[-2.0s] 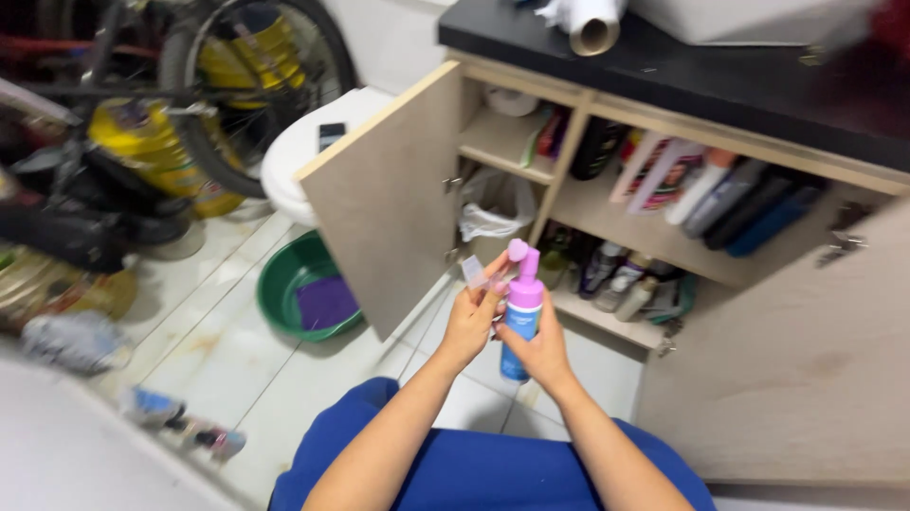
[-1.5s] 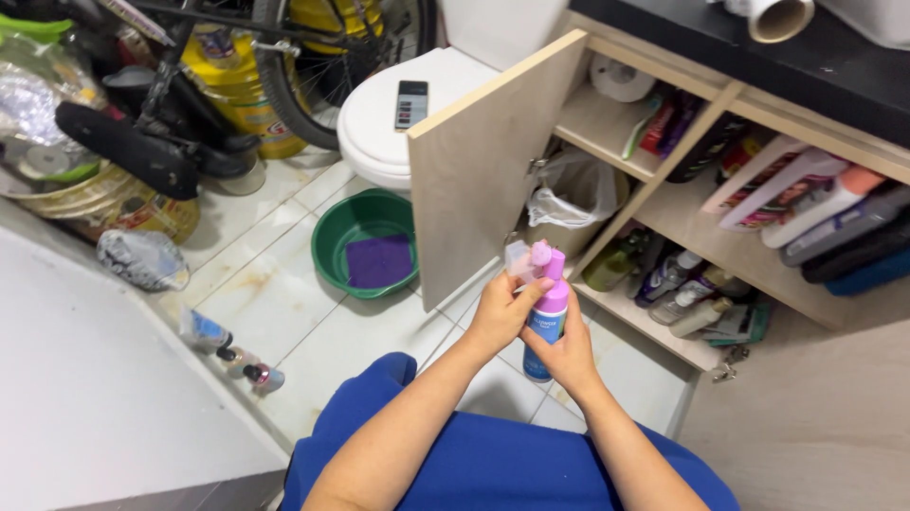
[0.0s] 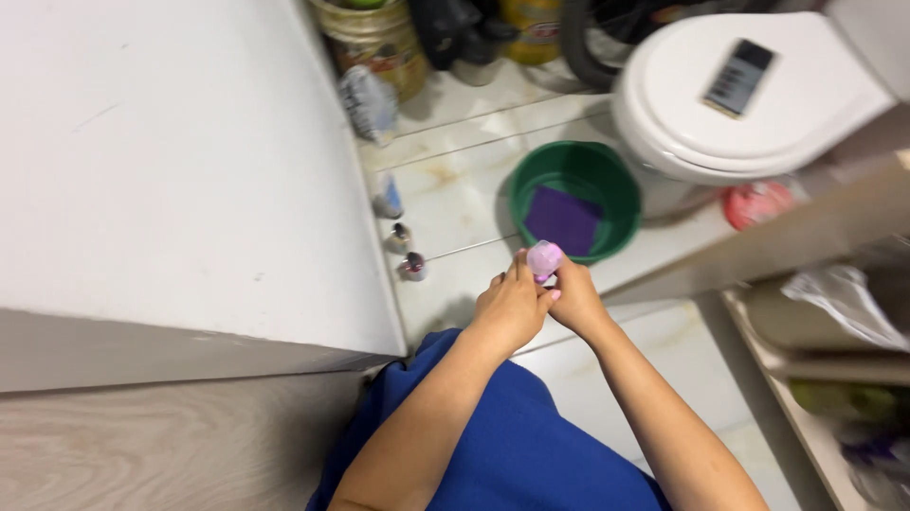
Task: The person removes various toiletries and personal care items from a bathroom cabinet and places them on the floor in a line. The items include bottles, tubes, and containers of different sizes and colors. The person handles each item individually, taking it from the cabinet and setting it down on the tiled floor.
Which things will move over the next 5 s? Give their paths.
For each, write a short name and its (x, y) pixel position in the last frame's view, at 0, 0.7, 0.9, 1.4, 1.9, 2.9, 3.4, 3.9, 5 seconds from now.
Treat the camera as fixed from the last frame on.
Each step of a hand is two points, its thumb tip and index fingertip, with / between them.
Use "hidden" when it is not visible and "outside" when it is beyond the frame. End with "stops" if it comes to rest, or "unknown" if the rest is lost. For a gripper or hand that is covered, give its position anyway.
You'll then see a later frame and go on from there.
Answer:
blue bottle with pink pump top: (543, 270) (410, 199) (403, 196) (392, 194) (388, 196) stops
clear plastic cap: (545, 255) (408, 192) (402, 190) (390, 189) (385, 191) (375, 191) hidden hidden hidden
left hand: (556, 296)/(519, 251) (464, 303)/(447, 285) (463, 303)/(447, 289) (448, 298)/(440, 290) (447, 300)/(440, 292) (492, 275)/(478, 264) (624, 313)/(610, 298) outside outside
right hand: (533, 283)/(537, 261) (407, 211)/(408, 188) (401, 208)/(403, 187) (394, 199)/(395, 185) (383, 207)/(393, 191) (428, 216)/(432, 211) (606, 288)/(603, 274) outside outside

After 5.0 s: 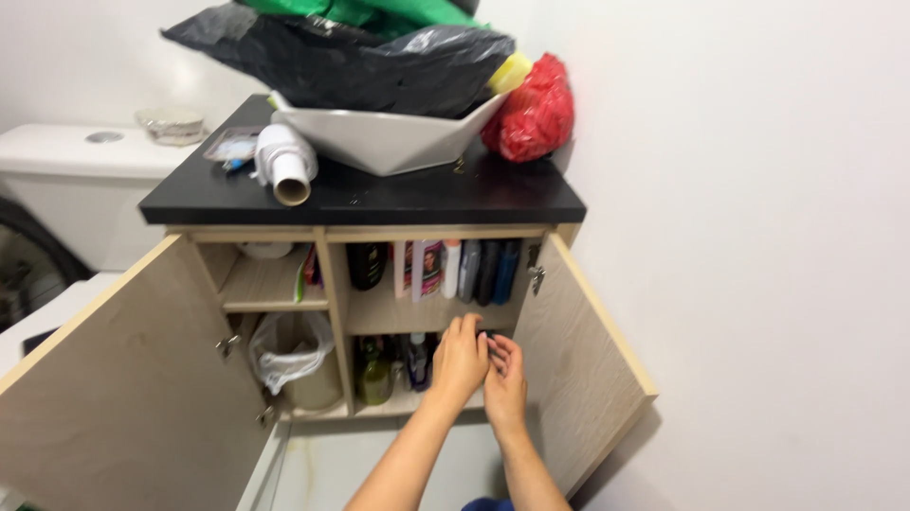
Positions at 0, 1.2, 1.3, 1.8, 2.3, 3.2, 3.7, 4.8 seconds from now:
blue men's shower gel bottle: (505, 273) (505, 275) (505, 274) (506, 274) (429, 342) outside outside outside
left hand: (483, 336)/(478, 321) (506, 230)/(504, 215) (505, 227)/(503, 214) (513, 270)/(508, 234) (434, 319)/(404, 295) outside outside outside
right hand: (484, 358)/(495, 337) (458, 352)/(471, 329) (461, 350)/(468, 331) (462, 363)/(463, 340) (422, 378)/(452, 331) outside outside outside

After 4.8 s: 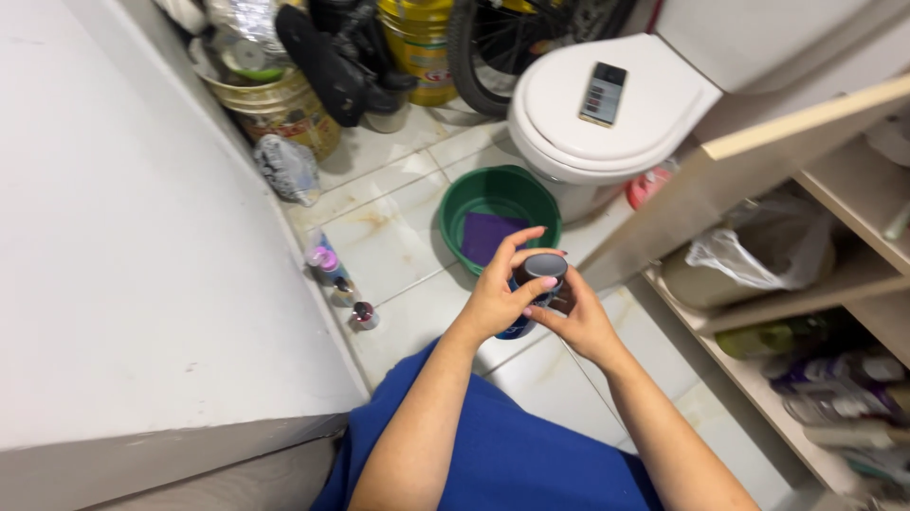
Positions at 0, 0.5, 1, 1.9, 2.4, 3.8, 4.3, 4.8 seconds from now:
blue men's shower gel bottle: (529, 294) (454, 256) (370, 233) (289, 205) (294, 233) (291, 224) stops
left hand: (552, 282)/(541, 231) (466, 258)/(453, 224) (431, 249)/(395, 219) (404, 235)/(414, 234) (398, 227)/(409, 226) (402, 218)/(404, 217) (533, 252)/(535, 252) (716, 343)/(724, 338)
right hand: (526, 313)/(540, 261) (452, 275)/(452, 236) (377, 240)/(370, 219) (298, 212)/(292, 191) (304, 224)/(289, 217) (338, 197)/(340, 188) (541, 263)/(536, 254) (756, 362)/(754, 346)

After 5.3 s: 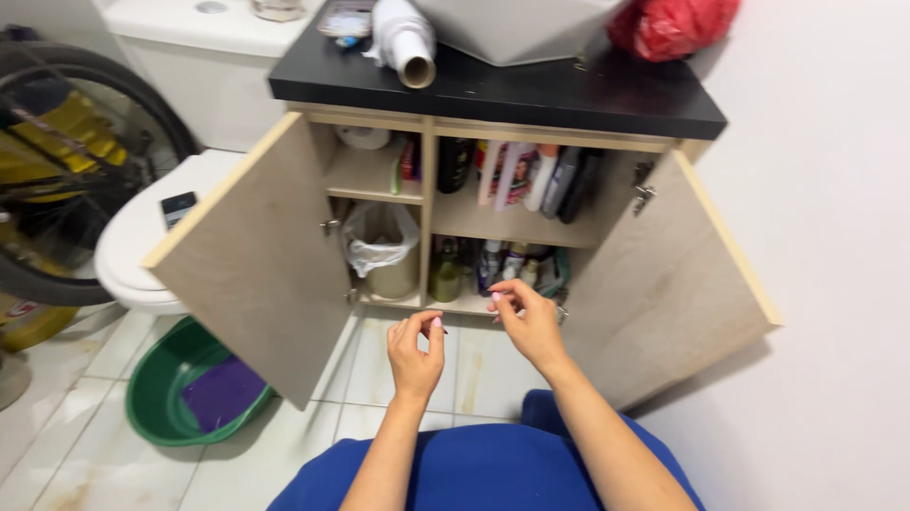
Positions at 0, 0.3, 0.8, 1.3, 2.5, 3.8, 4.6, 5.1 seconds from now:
black men's shampoo bottle: (577, 187) (577, 187) (577, 187) (577, 187) (596, 186) (360, 340) (297, 377) (278, 405)
left hand: (438, 321)/(439, 316) (486, 300)/(488, 297) (581, 251)/(581, 249) (600, 203)/(589, 180) (609, 165)/(609, 141) (367, 381)/(332, 336) (327, 413)/(285, 375) (294, 446)/(267, 413)
right hand: (498, 297)/(493, 290) (518, 291)/(515, 284) (564, 262)/(573, 249) (582, 255)/(601, 238) (565, 249)/(578, 230) (355, 404)/(358, 360) (326, 435)/(311, 378) (301, 423)/(296, 391)

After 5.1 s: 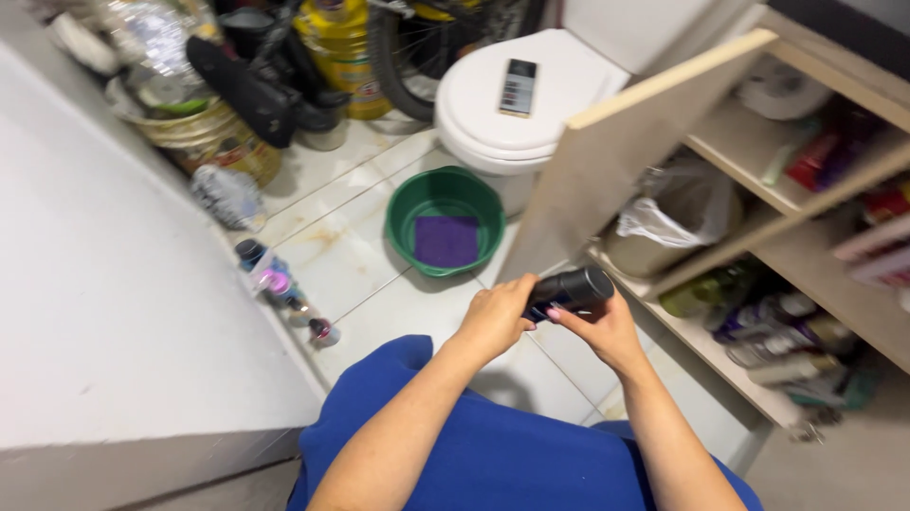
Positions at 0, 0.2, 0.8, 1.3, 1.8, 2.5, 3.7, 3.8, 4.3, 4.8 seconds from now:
black men's shampoo bottle: (566, 292) (539, 293) (401, 271) (311, 253) (283, 249) (273, 250) (284, 233) stops
left hand: (533, 326)/(534, 286) (507, 317)/(508, 289) (471, 329)/(441, 308) (344, 289)/(332, 282) (347, 299)/(340, 290) (367, 311)/(353, 295) (497, 269)/(492, 267) (523, 278)/(518, 274) (607, 293)/(603, 291) (809, 333)/(789, 332)
right hand: (554, 315)/(565, 286) (527, 313)/(537, 286) (404, 284)/(411, 260) (315, 265)/(318, 242) (287, 257)/(289, 239) (284, 262)/(284, 223) (516, 289)/(511, 274) (557, 304)/(552, 287) (745, 362)/(748, 343) (882, 373)/(881, 360)

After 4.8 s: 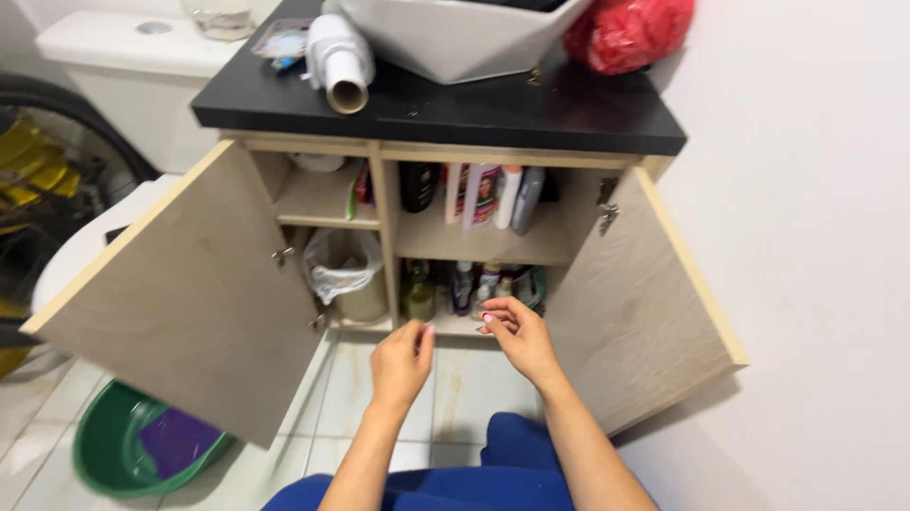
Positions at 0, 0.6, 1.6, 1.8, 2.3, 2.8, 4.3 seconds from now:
gray bottle with white label: (528, 200) (528, 200) (536, 195) (538, 205) (473, 306) (281, 407) outside
left hand: (431, 328)/(424, 335) (573, 234)/(566, 228) (551, 177)/(542, 156) (548, 180)/(545, 161) (469, 276)/(463, 246) (224, 372)/(203, 332) outside
right hand: (487, 317)/(487, 307) (561, 279)/(568, 257) (543, 276)/(546, 260) (539, 276)/(544, 260) (490, 298)/(483, 285) (309, 464)/(298, 409) outside

